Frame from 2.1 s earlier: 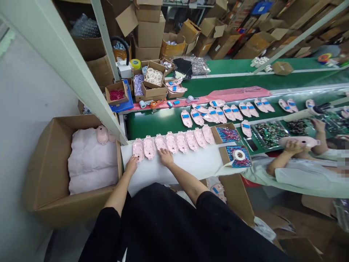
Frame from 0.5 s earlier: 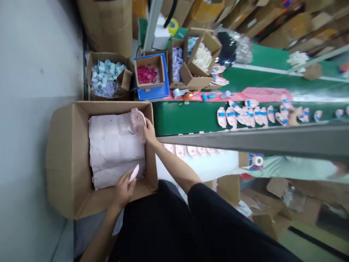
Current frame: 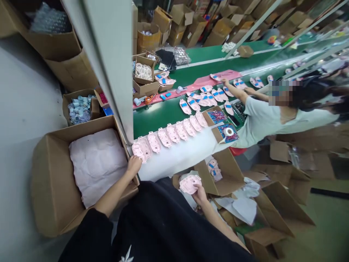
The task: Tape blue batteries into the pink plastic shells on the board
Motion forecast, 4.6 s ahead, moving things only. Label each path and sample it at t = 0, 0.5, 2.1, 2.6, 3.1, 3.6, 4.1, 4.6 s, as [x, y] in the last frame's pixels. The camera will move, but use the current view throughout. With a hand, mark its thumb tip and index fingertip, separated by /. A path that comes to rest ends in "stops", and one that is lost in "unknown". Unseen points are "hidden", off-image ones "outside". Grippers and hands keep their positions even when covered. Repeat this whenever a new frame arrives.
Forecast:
pink plastic shell: [139, 152] [137, 160] stops
pink plastic shell: [154, 151] [193, 163] [211, 137] stops
white foam sheet: [99, 164] [99, 164] [102, 167] [101, 245] hidden hidden hidden hidden
pink plastic shell: hidden hidden hidden [103, 165] [105, 166] [181, 166] [212, 143] [208, 141]
pink plastic shell: hidden hidden hidden [90, 170] [89, 167] [107, 180] [199, 150] [202, 147]
left hand: [141, 163]/[143, 163] [144, 169]/[144, 167] [116, 172]/[105, 165] outside [98, 164]/[97, 161] [110, 182]/[111, 178] [203, 160]/[205, 161] [207, 158]/[208, 159]

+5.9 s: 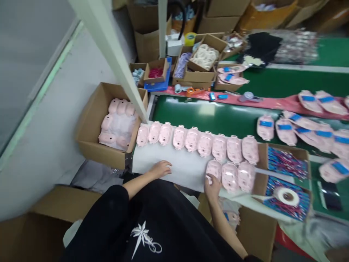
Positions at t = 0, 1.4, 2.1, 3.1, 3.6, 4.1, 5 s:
pink plastic shell: [123, 142] [163, 153] [201, 165] [197, 167] stops
pink plastic shell: [107, 138] [116, 141] [183, 162] stops
pink plastic shell: [134, 126] [134, 126] [134, 126] [134, 126] [136, 123] [129, 124] [173, 156]
pink plastic shell: [107, 122] [107, 122] [107, 122] [107, 122] [110, 120] [106, 118] [160, 156]
left hand: [172, 174]/[170, 174] [108, 147]/[108, 147] [179, 163]/[185, 159] [129, 155]/[131, 154] [112, 120]/[110, 117] [107, 119]/[105, 117] [153, 164]/[155, 165]
right hand: [207, 178]/[206, 174] [164, 156]/[165, 158] [196, 165]/[199, 162] [165, 159]/[165, 162] [127, 128]/[129, 124] [125, 124]/[127, 123] [169, 169]/[168, 166]

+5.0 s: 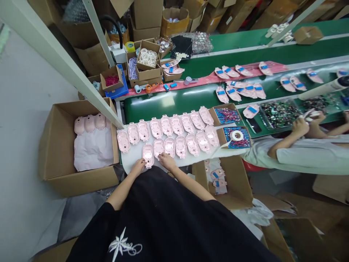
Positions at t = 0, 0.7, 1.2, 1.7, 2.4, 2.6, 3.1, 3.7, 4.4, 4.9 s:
pink plastic shell: [90, 123] [90, 123] [90, 123] [106, 135] [135, 158] [134, 158] [135, 155] [135, 157] [140, 156] [140, 156]
pink plastic shell: [90, 123] [90, 123] [90, 123] [89, 122] [119, 165] [127, 167] [126, 163] [125, 164] [129, 163] [129, 163]
left hand: [145, 164]/[148, 164] [136, 166]/[140, 162] [92, 128]/[92, 127] [92, 119]/[86, 116] [120, 175]/[126, 175] [128, 178]/[133, 179] [127, 176]/[132, 176] [125, 177]/[129, 175] [129, 179]/[131, 179] [176, 163]/[175, 163]
right hand: [161, 161]/[159, 158] [160, 165]/[156, 159] [100, 134]/[99, 131] unknown

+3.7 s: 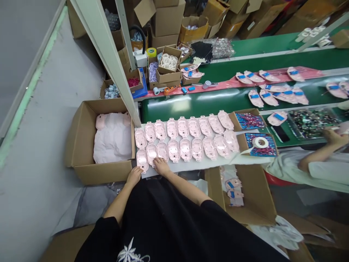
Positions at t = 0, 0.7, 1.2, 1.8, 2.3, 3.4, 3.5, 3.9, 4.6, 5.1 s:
white tape roll: [261, 143] [261, 143] [261, 143] [260, 142] [239, 139] [224, 157] [230, 155] [245, 154] [231, 155] [213, 156]
blue battery: hidden hidden hidden hidden hidden [261, 103] [283, 104] [319, 139] [272, 113] [235, 135]
left hand: [140, 173]/[144, 172] [146, 175]/[147, 175] [194, 163]/[193, 164] [279, 138]/[279, 138] [258, 140]/[258, 136] [247, 158]/[248, 152] [254, 159]/[257, 152] [263, 156]/[278, 151] [255, 156]/[254, 150] [239, 156]/[232, 152]
right hand: [156, 167]/[153, 162] [179, 177]/[179, 178] unknown

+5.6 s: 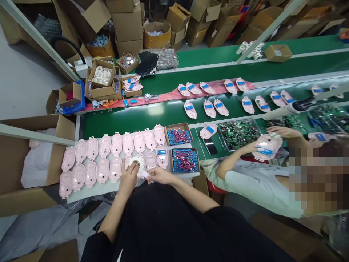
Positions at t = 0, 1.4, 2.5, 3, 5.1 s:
white tape roll: [137, 166] [138, 177] [146, 176] [128, 178] [127, 173]
blue battery: hidden [174, 126] [171, 142] [157, 131] hidden
left hand: [134, 171]/[140, 165] [139, 184]/[144, 178] [145, 181]/[151, 175] [133, 183]/[133, 177] [132, 175]/[132, 170]
right hand: [146, 180]/[144, 179] [178, 126]/[175, 127] [165, 144]/[168, 138] [160, 133]/[158, 132] [156, 135]/[157, 126]

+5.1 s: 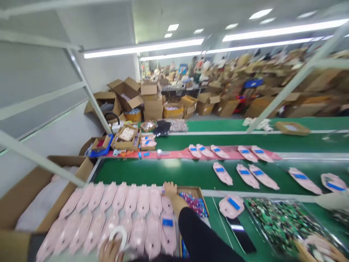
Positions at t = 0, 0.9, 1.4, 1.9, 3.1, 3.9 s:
white tape roll: [118, 237] [121, 215] [127, 238] [139, 231] [138, 255] [107, 244]
blue battery: hidden hidden hidden [185, 214] [165, 226] [150, 225]
left hand: [123, 244]/[125, 235] [118, 225]/[124, 217] [125, 254]/[130, 245] [137, 241]/[142, 244] [127, 259]/[139, 261] [104, 258]/[111, 251]
right hand: [163, 193]/[165, 183] outside [179, 190]/[181, 190] [191, 205]/[189, 204] [161, 225]/[163, 220] [152, 229]/[148, 225]

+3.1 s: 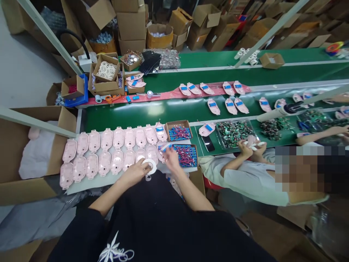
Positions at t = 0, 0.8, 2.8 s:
white tape roll: [149, 167] [122, 168] [147, 158]
blue battery: [166, 148] [149, 152] [160, 151]
left hand: [142, 171]/[151, 169] [124, 175]/[128, 170] [145, 165]/[151, 164]
right hand: [163, 148]/[163, 146] [152, 154]/[148, 153] [170, 152]/[166, 154]

